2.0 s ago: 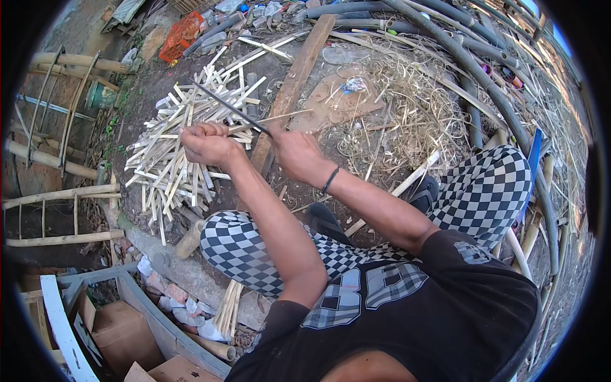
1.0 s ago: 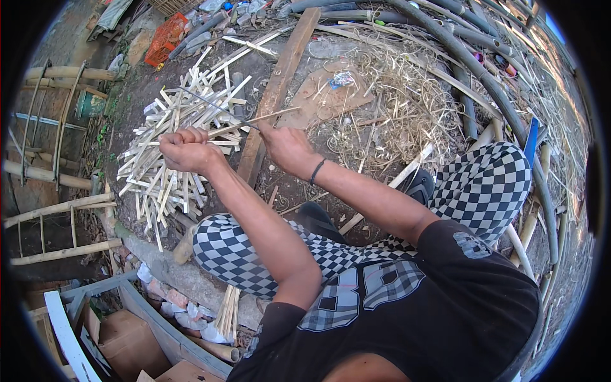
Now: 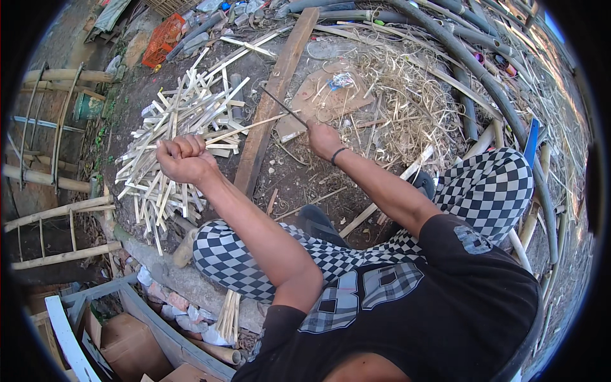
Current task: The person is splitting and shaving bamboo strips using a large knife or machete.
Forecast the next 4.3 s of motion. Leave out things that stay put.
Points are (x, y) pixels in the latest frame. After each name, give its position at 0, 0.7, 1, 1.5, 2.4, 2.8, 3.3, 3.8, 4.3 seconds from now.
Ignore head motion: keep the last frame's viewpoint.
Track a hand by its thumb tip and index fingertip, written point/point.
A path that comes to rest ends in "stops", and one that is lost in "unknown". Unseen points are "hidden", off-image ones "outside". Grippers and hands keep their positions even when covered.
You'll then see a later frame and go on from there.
large steel machete: (292, 113) (276, 121) (280, 124) (317, 123) (242, 122) (269, 120) (275, 119) (315, 120) (249, 121)
thin flat bamboo strip: (239, 130) (239, 139) (238, 140) (238, 135) (238, 135) (239, 142) (225, 143) (232, 122) (239, 131)
left hand: (156, 143)/(175, 158) (149, 143)/(168, 162) (147, 148)/(166, 163) (148, 142)/(169, 156) (161, 147)/(181, 156) (162, 156)/(177, 163) (155, 154)/(168, 164) (154, 132)/(180, 127) (160, 138)/(192, 141)
right hand: (314, 131)/(312, 126) (298, 138)/(299, 133) (305, 140)/(303, 134) (329, 139)/(329, 134) (267, 146)/(268, 140) (289, 138)/(286, 131) (297, 138)/(294, 131) (323, 136)/(327, 133) (274, 146)/(276, 142)

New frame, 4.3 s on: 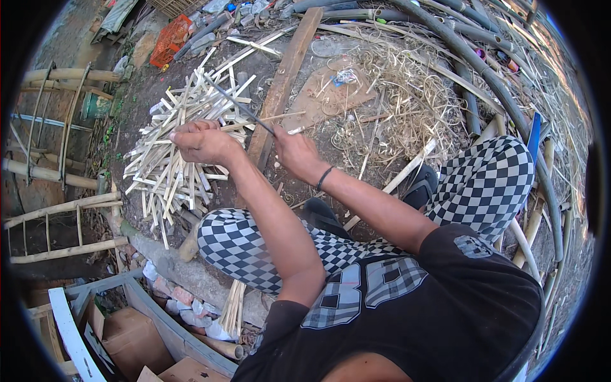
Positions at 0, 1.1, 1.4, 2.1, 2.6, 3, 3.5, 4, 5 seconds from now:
large steel machete: (253, 117) (251, 124) (268, 122) (311, 119) (314, 129) (294, 134) (304, 124) (256, 126) (277, 122)
thin flat bamboo strip: (243, 124) (240, 130) (235, 134) (238, 129) (236, 139) (236, 138) (236, 137) (231, 137) (230, 136)
left hand: (168, 131)/(199, 134) (163, 153)/(180, 155) (163, 152)/(179, 156) (161, 150)/(182, 149) (161, 167)/(178, 165) (159, 166)/(178, 162) (164, 161)/(181, 157) (162, 158)/(180, 159) (168, 151)/(182, 156)
right hand: (276, 140)/(279, 137) (289, 138)/(284, 131) (295, 140)/(293, 134) (323, 136)/(326, 134) (317, 131)/(319, 138) (303, 134)/(306, 143) (303, 126)/(306, 135) (276, 135)/(279, 134) (296, 134)/(299, 130)

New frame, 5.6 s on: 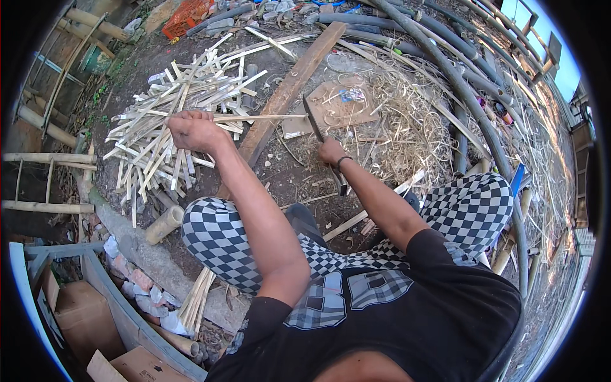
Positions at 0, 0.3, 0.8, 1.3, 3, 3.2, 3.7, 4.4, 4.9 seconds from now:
large steel machete: (316, 129) (342, 142) (347, 145) stops
thin flat bamboo strip: (244, 117) (264, 99) outside (387, 23) (365, 44) (363, 46) (324, 24) (298, 44) (298, 50)
left hand: (170, 113)/(189, 123) (151, 132)/(176, 127) (186, 49)/(208, 36) (361, 48)/(351, 60) (357, 66)/(353, 68) (355, 74)/(355, 69) (337, 44)/(335, 38) outside/(293, 0) outside/(285, 15)
right hand: (318, 144)/(323, 144) (337, 123)/(348, 115) outside outside outside outside (374, 25)/(374, 16) (366, 149)/(370, 139) (361, 162)/(363, 147)

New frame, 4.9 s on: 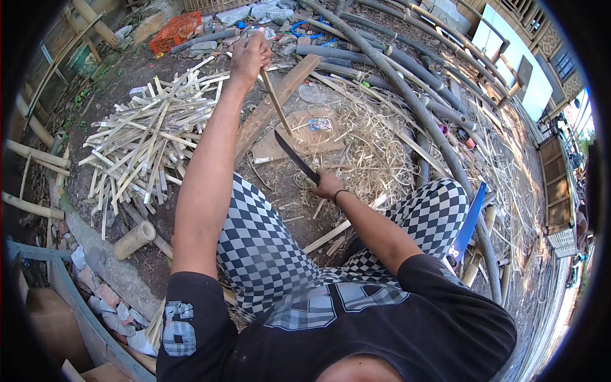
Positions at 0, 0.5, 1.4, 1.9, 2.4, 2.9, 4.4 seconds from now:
large steel machete: (305, 168) (332, 157) (268, 124) (271, 124) (266, 128) (261, 127) (247, 121)
thin flat bamboo strip: (266, 80) (255, 87) (239, 100) (240, 100) (239, 101) (237, 103) (237, 112)
left hand: (260, 24)/(259, 47) (238, 29)/(239, 50) (203, 48)/(210, 70) (205, 48)/(211, 70) (199, 51)/(205, 72) (197, 52)/(203, 73) (186, 65)/(193, 81)
right hand: (318, 188)/(319, 173) (347, 177)/(344, 159) (279, 149)/(283, 147) (281, 150)/(285, 149) (274, 155)/(280, 153) (270, 157)/(274, 152) (258, 149)/(265, 146)

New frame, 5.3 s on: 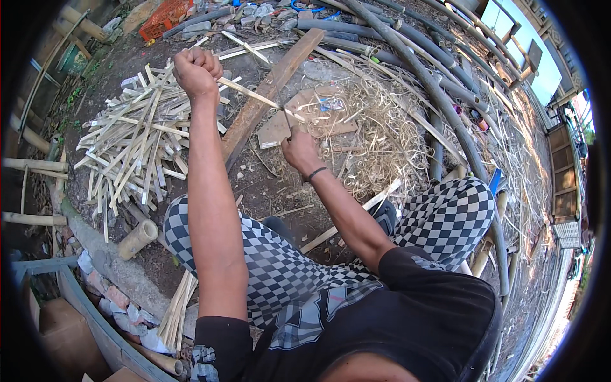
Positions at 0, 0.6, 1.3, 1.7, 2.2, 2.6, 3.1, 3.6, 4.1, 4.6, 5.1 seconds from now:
large steel machete: (286, 116) (294, 130) (297, 139) (290, 123) (292, 126) (268, 115) (278, 120) (301, 137) (293, 126) (267, 112) (272, 115)
thin flat bamboo strip: (248, 92) (249, 85) (240, 87) (247, 83) (245, 88) (243, 91) (246, 89) (258, 81) (249, 83) (243, 86) (241, 87)
left hand: (185, 46)/(194, 63) (201, 27)/(207, 50) (184, 31)/(188, 60) (211, 27)/(201, 54) unknown
right hand: (284, 137)/(291, 132) (293, 151)/(301, 146) (290, 154)/(298, 151) (284, 143)/(290, 138) (286, 146)/(292, 142) (274, 144)/(283, 137) (281, 149)/(289, 143) (294, 154)/(300, 159) (291, 148)/(296, 148) (274, 138)/(278, 136) (279, 144)/(284, 142)

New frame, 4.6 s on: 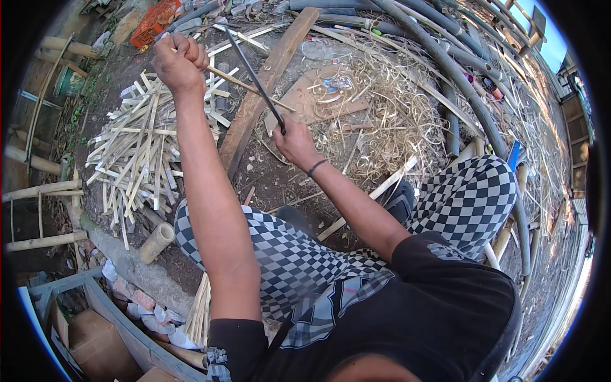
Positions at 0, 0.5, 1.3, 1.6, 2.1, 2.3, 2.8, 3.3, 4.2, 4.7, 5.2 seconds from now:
large steel machete: (269, 101) (276, 103) (291, 110) (260, 97) (271, 107) (308, 117) (310, 120) (271, 98) (294, 116) (309, 119) (290, 103)
thin flat bamboo strip: (235, 81) (234, 82) (229, 78) (227, 82) (223, 85) (236, 85) (233, 83) (228, 72) (220, 81) (232, 74) (224, 73)
left hand: (168, 29)/(180, 50) (156, 42)/(170, 61) (156, 36)/(175, 54) (153, 40)/(169, 61) (147, 49)/(161, 66) (155, 50)/(168, 65) (149, 48)/(171, 59) (156, 37)/(189, 43) (149, 47)/(180, 49) (146, 48)/(177, 50) (143, 51)/(174, 52)
right hand: (280, 126)/(285, 124) (286, 132)/(292, 129) (292, 132)/(300, 130) (273, 124)/(278, 120) (280, 133)/(285, 131) (306, 137)/(312, 137) (309, 140)/(315, 141) (279, 118)/(284, 121) (305, 128)/(308, 130) (308, 137)/(314, 140) (290, 121)/(292, 123)

